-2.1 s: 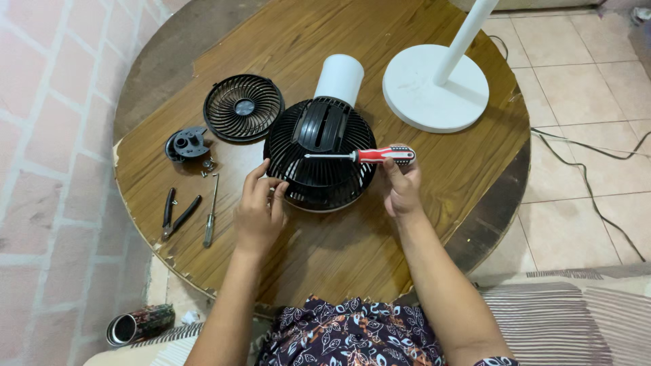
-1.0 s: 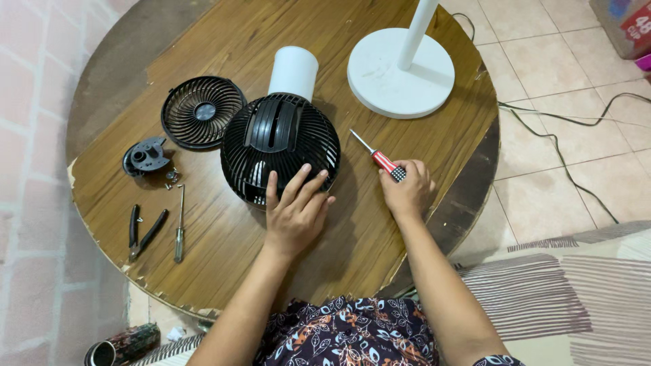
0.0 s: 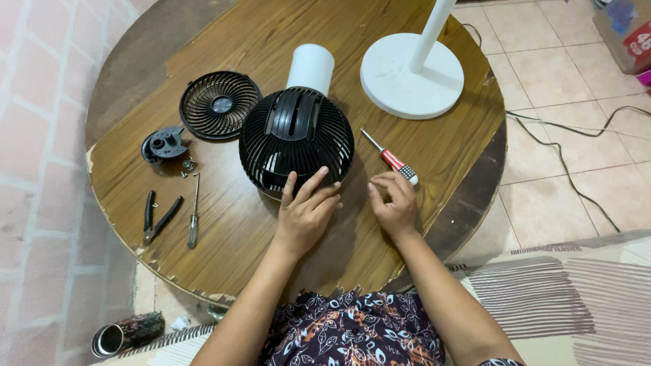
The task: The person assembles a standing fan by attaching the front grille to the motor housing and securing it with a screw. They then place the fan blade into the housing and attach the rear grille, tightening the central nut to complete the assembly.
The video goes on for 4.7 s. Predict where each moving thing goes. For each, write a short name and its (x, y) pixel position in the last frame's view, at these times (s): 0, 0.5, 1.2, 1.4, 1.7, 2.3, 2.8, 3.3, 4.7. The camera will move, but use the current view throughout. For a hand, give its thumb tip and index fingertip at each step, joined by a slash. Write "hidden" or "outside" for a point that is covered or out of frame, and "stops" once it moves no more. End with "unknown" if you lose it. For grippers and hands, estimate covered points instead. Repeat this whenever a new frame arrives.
small silver screw: hidden (300, 212) (230, 223) (218, 213) (199, 181) (198, 171) hidden hidden hidden
left hand: (339, 200)/(336, 197) (298, 219)/(298, 204) (186, 216)/(186, 212) (174, 219)/(175, 215) (176, 215)/(178, 213) (175, 213)/(176, 211) (191, 216)/(185, 212) (258, 186)/(230, 168) (276, 203)/(238, 168)
right hand: (370, 186)/(376, 181) (310, 210)/(308, 204) (233, 221)/(235, 213) (220, 212)/(221, 207) (201, 183)/(204, 176) (199, 175)/(195, 168) (230, 220)/(222, 206) (324, 160)/(337, 144) (327, 187)/(358, 142)

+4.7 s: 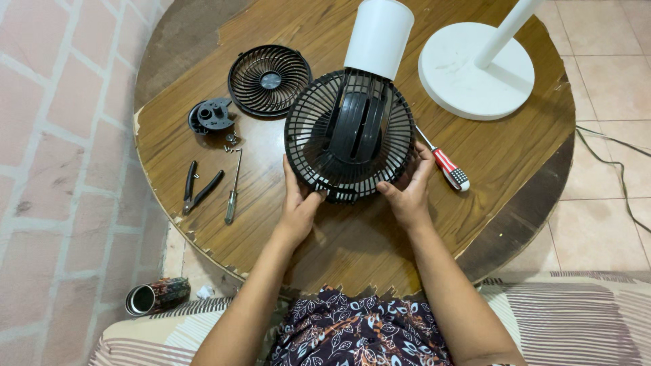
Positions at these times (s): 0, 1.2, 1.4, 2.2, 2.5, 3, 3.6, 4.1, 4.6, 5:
red and white flag-pattern screwdriver: (441, 159) (441, 159) (441, 159) (441, 159) (434, 162) (435, 171) (414, 197) (373, 183) (366, 179) (362, 176)
black fan head with white neck: (351, 127) (348, 139) (346, 140) (352, 142) (356, 143) (358, 139) (355, 142) stops
left hand: (320, 194)/(285, 152) (291, 164)/(273, 150) (301, 178)/(281, 155) (287, 161)/(279, 137) (334, 176)/(295, 138) (369, 183)/(343, 139) (346, 183)/(339, 153) stops
right hand: (379, 186)/(414, 141) (393, 180)/(397, 176) (392, 180)/(395, 178) (392, 178)/(408, 152) (432, 178)/(451, 160) (435, 190)/(448, 178) (423, 189)/(429, 176) (360, 185)/(369, 168) (350, 183)/(362, 164) (344, 200)/(365, 158)

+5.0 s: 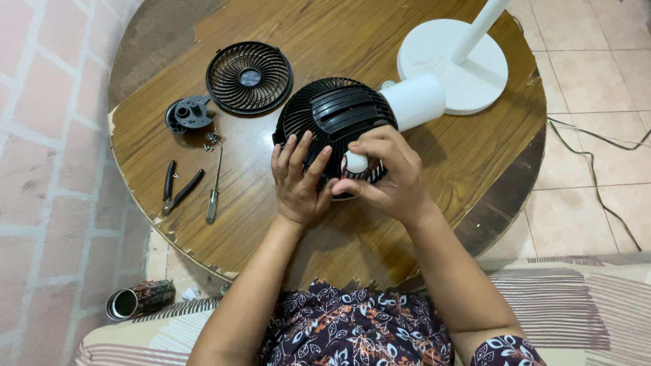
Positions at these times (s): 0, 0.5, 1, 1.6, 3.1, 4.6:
left hand: (338, 177)/(329, 147) (337, 178)/(329, 147) (335, 174)/(328, 146) (332, 174)/(339, 165) (352, 186)/(345, 170) (352, 185)/(346, 171)
right hand: (335, 190)/(356, 147) (338, 185)/(357, 152) (355, 166)/(349, 135) (354, 159)/(342, 139) (362, 157)/(348, 147) (359, 160)/(348, 136)

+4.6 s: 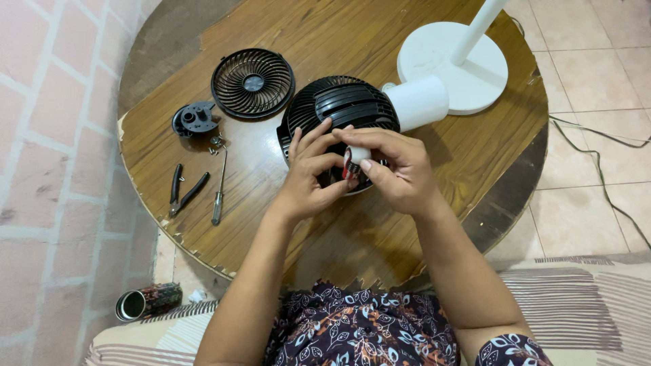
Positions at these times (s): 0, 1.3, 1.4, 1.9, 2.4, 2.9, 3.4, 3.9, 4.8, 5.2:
right hand: (359, 161)/(348, 137) (364, 160)/(353, 132) (367, 160)/(353, 130) (360, 159)/(356, 129) (356, 162)/(353, 130) (357, 164)/(354, 130) (370, 163)/(356, 133) (359, 162)/(355, 132) (365, 159)/(356, 126) (357, 162)/(358, 128)

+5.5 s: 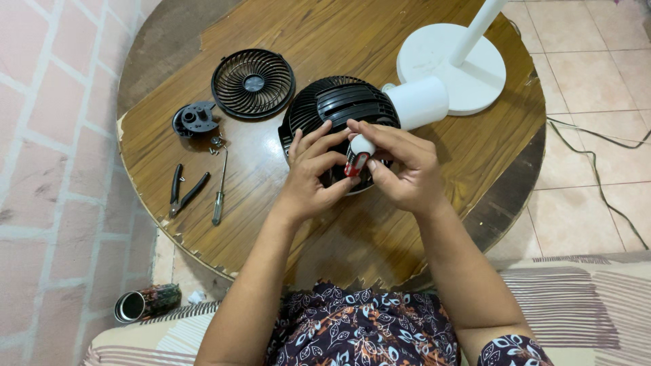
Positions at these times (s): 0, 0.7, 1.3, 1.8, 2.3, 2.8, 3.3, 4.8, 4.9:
right hand: (368, 160)/(362, 124) (362, 165)/(363, 121) (364, 163)/(363, 123) (366, 163)/(365, 123) (359, 164)/(364, 119) (358, 170)/(367, 120) (364, 167)/(364, 120) (350, 173)/(364, 122) (348, 172)/(361, 124)

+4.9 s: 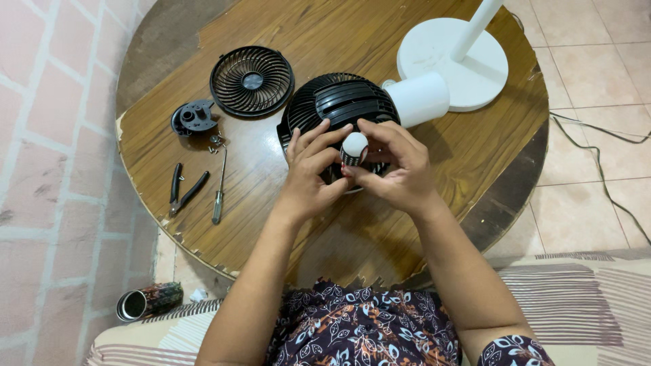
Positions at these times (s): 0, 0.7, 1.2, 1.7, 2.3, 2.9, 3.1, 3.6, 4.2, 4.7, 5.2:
red and white flag-pattern screwdriver: (350, 158) (354, 158) (354, 159) (360, 155) (398, 146) (403, 153) (409, 162) (443, 164) (422, 150) (423, 148) (428, 148)
black fan head with white neck: (344, 129) (344, 128) (345, 127) (346, 128) (346, 127) (347, 128) (349, 128) (347, 116) stops
left hand: (348, 177)/(340, 168) (349, 179)/(342, 170) (352, 180)/(349, 175) (355, 181)/(347, 171) (339, 173)/(345, 179) (350, 174)/(340, 176) (349, 173)/(340, 174) (345, 159)/(335, 164) (343, 148)/(335, 166) (345, 151)/(334, 165) (346, 163)/(342, 158)
right hand: (347, 170)/(358, 121) (348, 170)/(357, 126) (357, 167)/(361, 118) (355, 166)/(368, 116) (409, 145)/(425, 109) (433, 144)/(432, 127) (444, 157)/(437, 146) (458, 174)/(467, 167) (420, 167)/(435, 161) (418, 169)/(441, 154) (412, 178)/(425, 165)

